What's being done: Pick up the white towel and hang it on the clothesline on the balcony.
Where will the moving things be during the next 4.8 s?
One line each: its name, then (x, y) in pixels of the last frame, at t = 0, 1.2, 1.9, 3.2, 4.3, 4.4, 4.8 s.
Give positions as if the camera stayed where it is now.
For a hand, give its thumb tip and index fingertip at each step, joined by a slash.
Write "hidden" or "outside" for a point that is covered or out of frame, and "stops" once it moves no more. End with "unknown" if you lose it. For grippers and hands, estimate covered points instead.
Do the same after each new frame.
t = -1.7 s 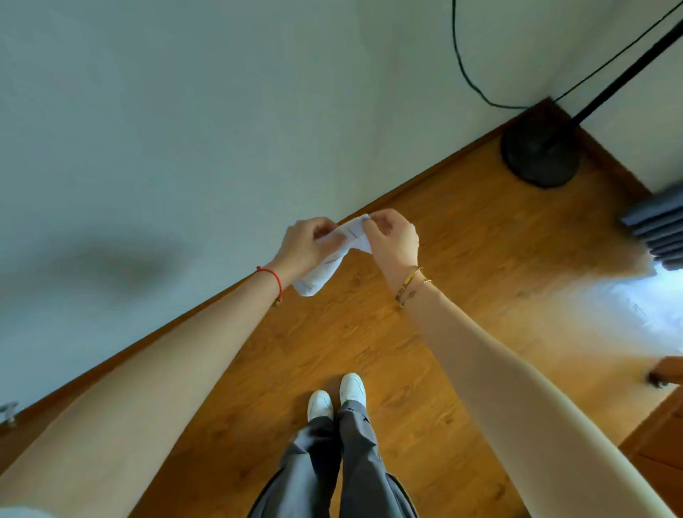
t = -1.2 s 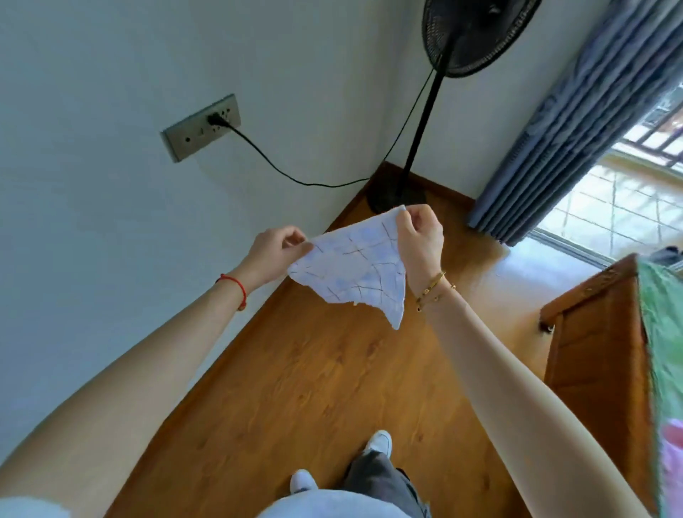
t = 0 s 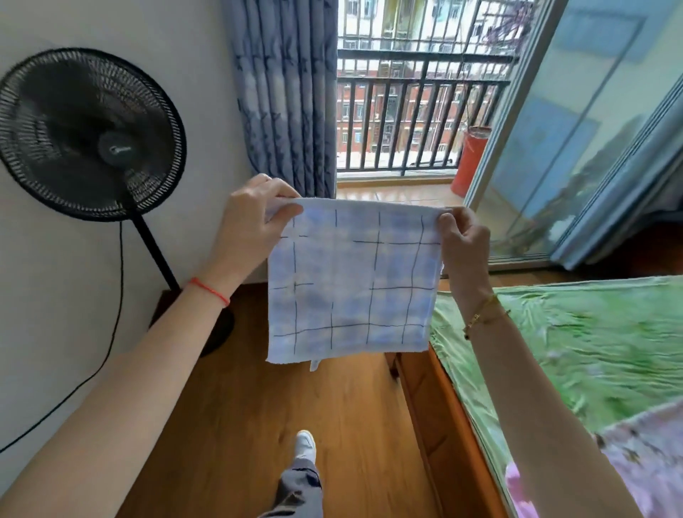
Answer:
white and blue checked towel: (352, 278) (414, 119) (408, 86) (462, 52) (557, 6) (566, 1) (584, 13)
left hand: (303, 206)/(293, 206) (391, 84)/(395, 78) (393, 56)/(388, 53) (452, 29)/(451, 29) outside outside outside
right hand: (442, 217)/(434, 223) (459, 87)/(455, 91) (442, 68)/(439, 75) (492, 39)/(488, 38) outside outside outside

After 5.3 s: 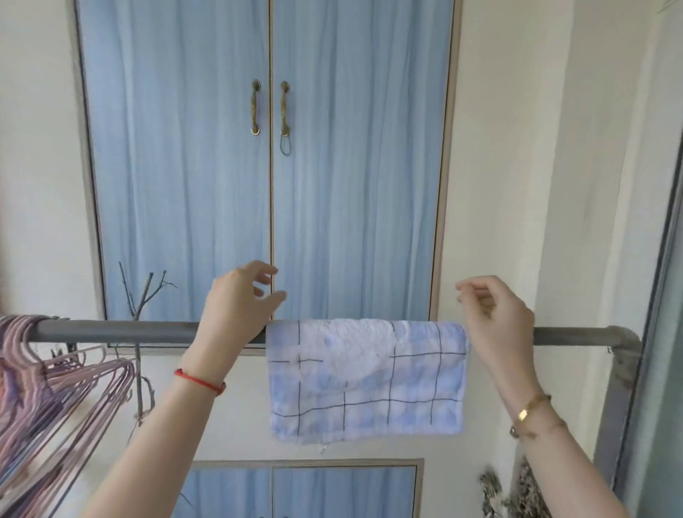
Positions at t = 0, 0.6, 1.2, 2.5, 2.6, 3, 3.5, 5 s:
white and blue checked towel: (366, 376) (360, 369) (360, 372) (359, 363) stops
left hand: (280, 290)/(276, 273) (272, 352)/(272, 336) (269, 407)/(279, 395) (274, 387)/(275, 380) (275, 388)/(274, 379) (285, 344)/(291, 351) (287, 374)/(290, 379) (337, 409)/(335, 411)
right hand: (471, 288)/(461, 290) (454, 359)/(446, 351) (456, 378)/(435, 371) (450, 395)/(454, 409) (449, 396)/(458, 396) (450, 349)/(453, 376) (444, 384)/(446, 411) (388, 402)/(382, 408)

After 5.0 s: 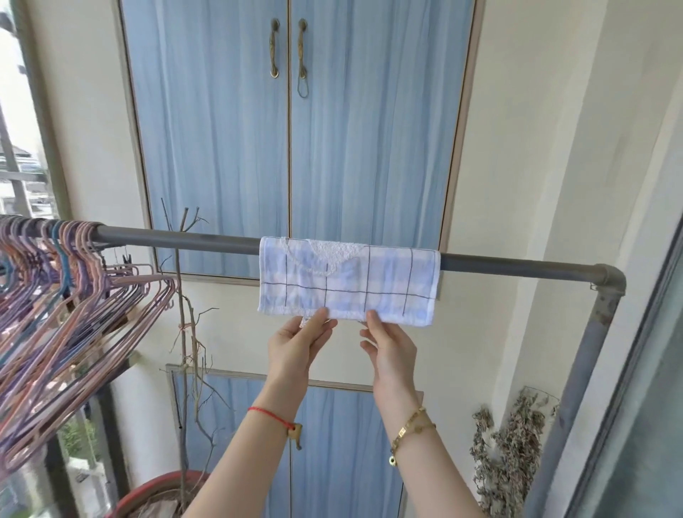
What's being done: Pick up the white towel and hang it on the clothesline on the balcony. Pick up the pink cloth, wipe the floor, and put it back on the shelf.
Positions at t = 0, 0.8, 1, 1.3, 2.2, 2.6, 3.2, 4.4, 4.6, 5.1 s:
white and blue checked towel: (348, 281) (341, 295) (341, 295) (341, 295) (341, 295) hidden hidden hidden hidden hidden
left hand: (326, 315)/(325, 318) (268, 425)/(281, 404) outside/(213, 511) unknown
right hand: (369, 313)/(364, 318) (407, 420)/(399, 409) outside unknown

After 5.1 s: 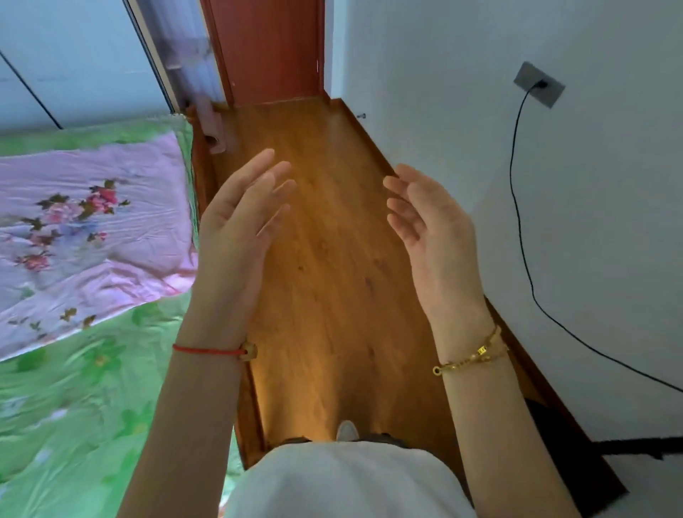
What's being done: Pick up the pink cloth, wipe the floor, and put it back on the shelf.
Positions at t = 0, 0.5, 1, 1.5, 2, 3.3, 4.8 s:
left hand: (269, 180)/(274, 157) (257, 78)/(256, 67) outside outside outside outside (180, 34)/(180, 35)
right hand: (412, 185)/(397, 171) (339, 77)/(330, 68) (286, 0)/outside outside outside outside (202, 19)/(201, 23)

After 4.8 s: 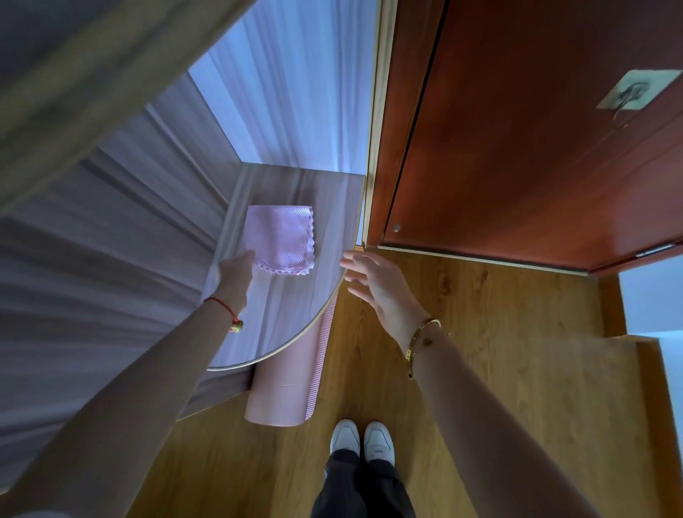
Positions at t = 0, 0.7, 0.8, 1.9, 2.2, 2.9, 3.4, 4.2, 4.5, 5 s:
pink cloth: (280, 238) (368, 262) (393, 286) outside outside outside outside outside outside outside
left hand: (260, 252)/(260, 257) (340, 286)/(350, 265) (351, 301)/(358, 276) outside outside outside outside outside outside outside
right hand: (353, 256)/(343, 256) (393, 279)/(375, 280) (421, 309)/(407, 294) outside outside outside outside outside outside outside

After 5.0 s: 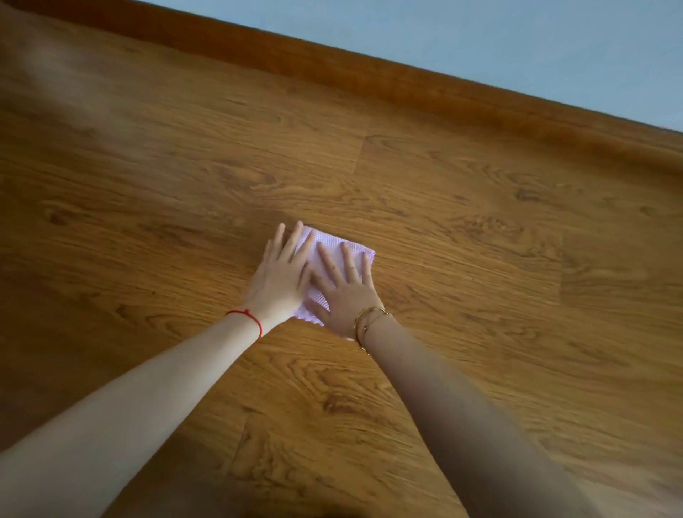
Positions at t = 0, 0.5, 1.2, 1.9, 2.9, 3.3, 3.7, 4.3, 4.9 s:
pink cloth: (331, 272) (342, 311) (370, 246) (430, 311) (451, 346) (562, 400) (552, 313) (480, 339) (627, 337)
left hand: (307, 263)/(309, 230) (308, 309)/(315, 274) (273, 297)/(269, 259) (282, 298)/(270, 256) (375, 339)/(377, 295) (450, 363)/(465, 319) (403, 341)/(419, 292) (413, 349)/(416, 300) (477, 335)/(491, 298)
right hand: (308, 300)/(310, 260) (322, 336)/(321, 293) (327, 257)/(346, 223) (399, 309)/(403, 279) (417, 359)/(412, 323) (525, 393)/(525, 357) (517, 304)/(518, 277) (451, 347)/(444, 313) (595, 325)/(598, 299)

